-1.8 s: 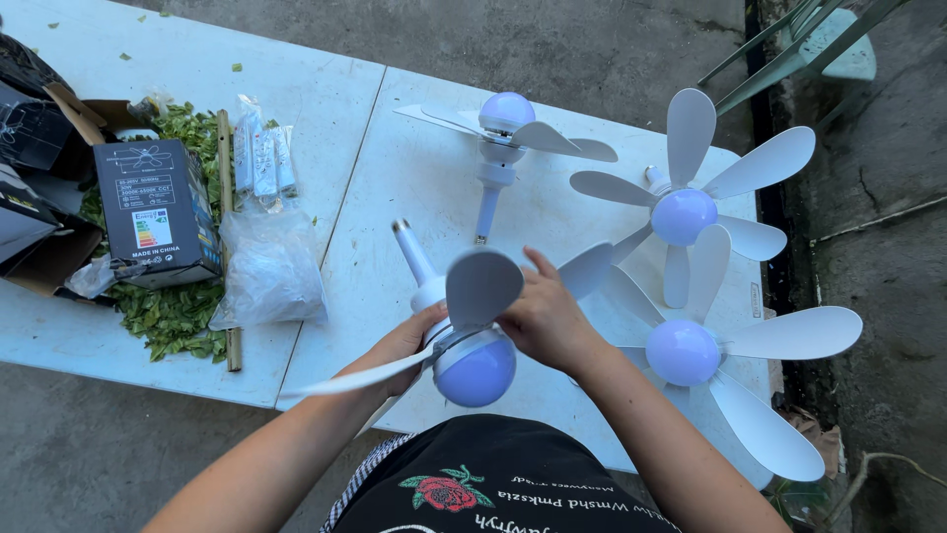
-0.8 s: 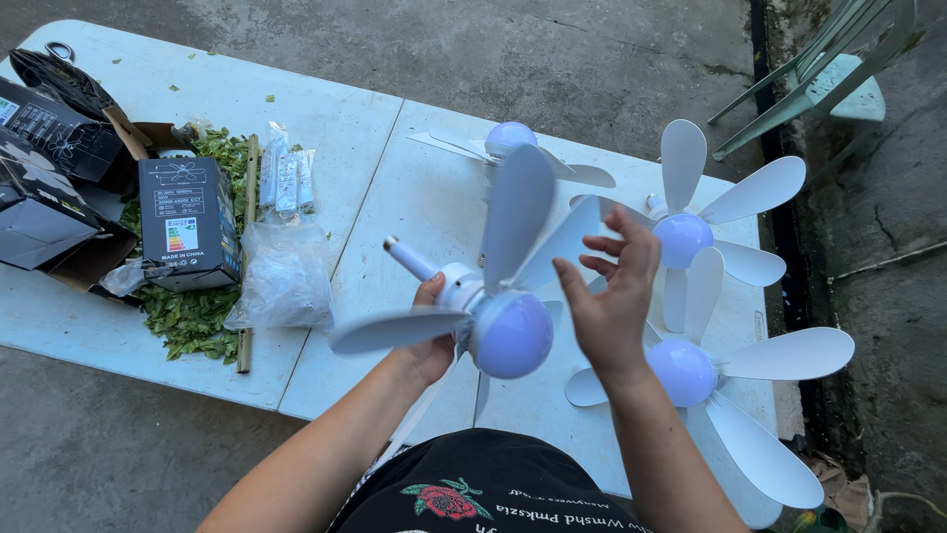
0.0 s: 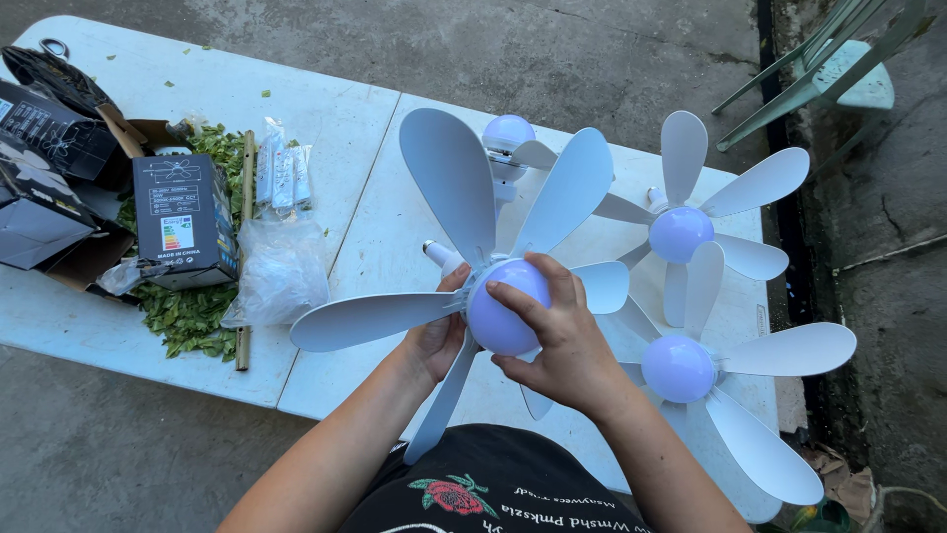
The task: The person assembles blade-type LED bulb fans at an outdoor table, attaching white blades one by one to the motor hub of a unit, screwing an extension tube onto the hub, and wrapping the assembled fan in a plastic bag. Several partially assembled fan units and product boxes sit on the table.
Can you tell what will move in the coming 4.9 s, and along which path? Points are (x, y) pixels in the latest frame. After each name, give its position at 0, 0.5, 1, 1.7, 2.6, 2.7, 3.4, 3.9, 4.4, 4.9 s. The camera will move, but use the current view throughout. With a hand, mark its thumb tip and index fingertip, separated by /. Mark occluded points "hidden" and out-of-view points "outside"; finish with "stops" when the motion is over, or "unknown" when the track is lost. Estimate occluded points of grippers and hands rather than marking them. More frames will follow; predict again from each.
white bulb fan with lavender globe: (496, 299) (486, 302) (476, 294) (496, 288) (506, 282) (510, 283) (504, 289) (454, 290) (461, 286) (461, 286)
left hand: (463, 266)/(491, 277) (450, 283)/(474, 273) (462, 281)/(440, 267) (427, 271)/(456, 256) (504, 248)/(476, 213) (502, 252)/(475, 217) (476, 253)/(469, 245) (411, 265)/(422, 271) (396, 305)/(400, 314) (393, 223)/(389, 201)
right hand: (498, 370)/(490, 293) (473, 364)/(491, 288) (486, 366)/(511, 271) (512, 364)/(547, 279) (531, 363)/(561, 272) (537, 365)/(560, 274) (513, 358)/(520, 289) (661, 346)/(716, 329) (630, 383)/(665, 331) (623, 393)/(666, 348)

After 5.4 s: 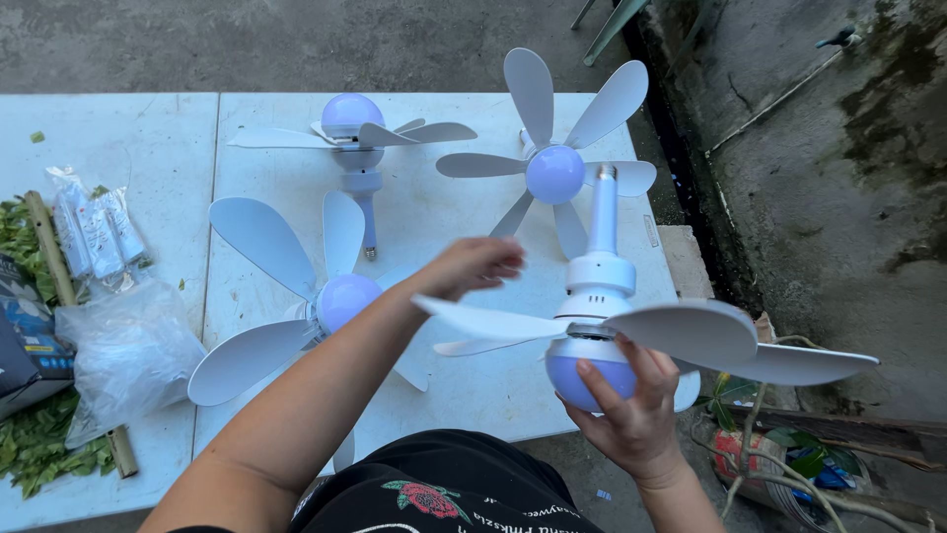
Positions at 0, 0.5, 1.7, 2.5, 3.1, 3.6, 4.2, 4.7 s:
white bulb fan with lavender globe: (595, 329) (516, 286) (500, 275) (478, 280) (548, 309) (550, 301) (550, 325) (551, 335)
left hand: (509, 246)/(517, 257) (508, 255)/(504, 217) (495, 260)/(483, 178) (484, 283)/(465, 210) (528, 272)/(508, 252) (513, 302)/(510, 296) (488, 308)/(491, 291) (476, 227)/(471, 219)
right hand: (564, 397)/(578, 364) (506, 348)/(563, 291) (602, 261)/(530, 250) (492, 329)/(560, 263) (539, 349)/(586, 303) (526, 335)/(587, 296) (587, 258)/(596, 258) (529, 183)/(572, 170)

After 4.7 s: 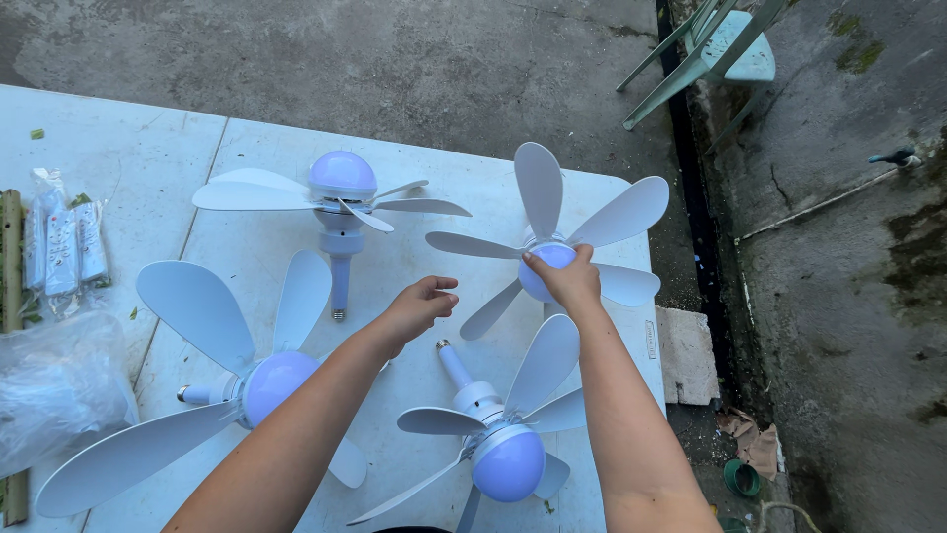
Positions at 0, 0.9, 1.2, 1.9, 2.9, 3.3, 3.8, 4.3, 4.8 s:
white bulb fan with lavender globe: (549, 266) (618, 281) (464, 342) (314, 465) (435, 399) (404, 389) (393, 394) (413, 402) (391, 432)
left hand: (455, 299)/(455, 285) (511, 238)/(515, 171) (419, 301)/(451, 180) (274, 409)/(334, 255) (384, 290)/(420, 216) (374, 268)/(425, 256) (354, 277)/(397, 264) (348, 354)/(376, 289) (350, 388)/(358, 292)
right hand: (525, 257)/(577, 249) (614, 344)/(703, 246) (491, 384)/(613, 336) (380, 478)/(478, 393) (558, 375)/(443, 371) (529, 382)/(425, 372) (540, 400)/(482, 341) (565, 378)/(489, 334) (560, 399)/(482, 360)

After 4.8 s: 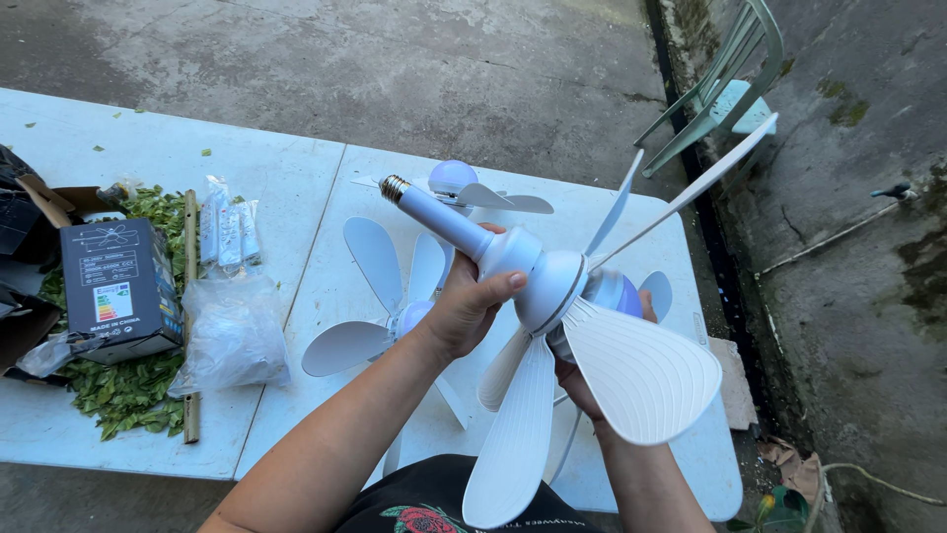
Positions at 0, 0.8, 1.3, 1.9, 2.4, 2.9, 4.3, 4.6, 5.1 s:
white bulb fan with lavender globe: (559, 295) (570, 285) (549, 294) (541, 305) (626, 231) (655, 189) (581, 282) (575, 284) (562, 263)
left hand: (522, 277)/(506, 232) (513, 294)/(493, 267) (511, 272)/(493, 234) (498, 285)/(496, 236) (495, 253)/(494, 210) (503, 267)/(516, 248) (447, 223)/(439, 215) (453, 255)/(415, 237) (466, 244)/(430, 228)
right hand: (652, 302)/(584, 292) (607, 335)/(607, 289) (550, 346)/(617, 292) (518, 367)/(607, 317) (596, 267)/(689, 230) (659, 198)/(712, 190) (564, 294)/(613, 271) (563, 298)/(605, 272) (553, 251)/(576, 250)

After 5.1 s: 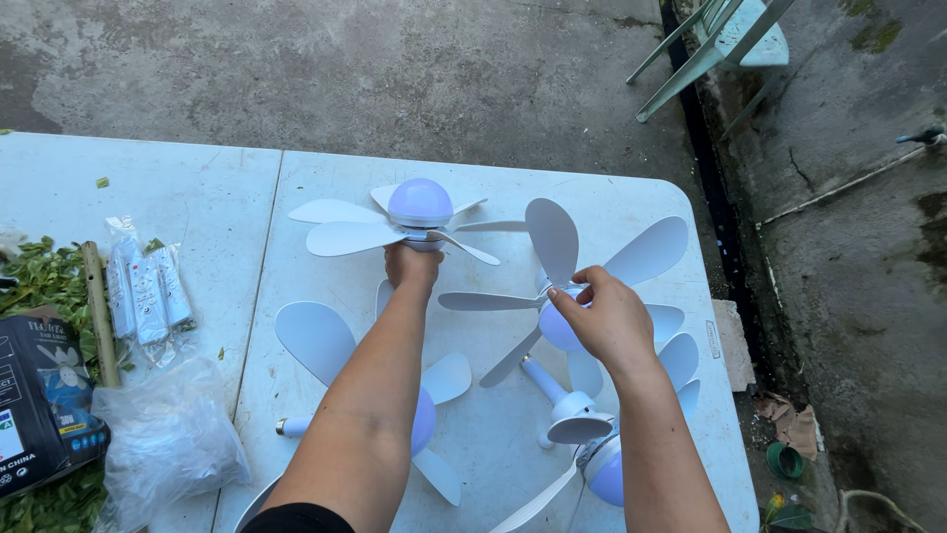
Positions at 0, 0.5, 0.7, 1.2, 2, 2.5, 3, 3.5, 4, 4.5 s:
white bulb fan with lavender globe: (419, 232) (354, 195) (420, 283) (456, 395) outside (326, 442) (403, 376) (405, 347) (413, 282) (380, 247)
left hand: (443, 256)/(397, 238) (417, 209)/(367, 190) (476, 246)/(419, 200) (519, 310)/(437, 226) (431, 357)/(429, 272) (425, 314)/(403, 259) (479, 305)/(471, 256) (469, 280)/(432, 243) (454, 270)/(432, 237) (417, 244)/(395, 243)
right hand: (551, 295)/(579, 283) (547, 257)/(569, 222) (473, 355)/(509, 225) (520, 435)/(652, 293) (457, 431)/(489, 396) (482, 440)/(498, 380) (482, 421)/(507, 350) (454, 388)/(478, 358) (520, 342)/(538, 292) (581, 322)/(581, 300)

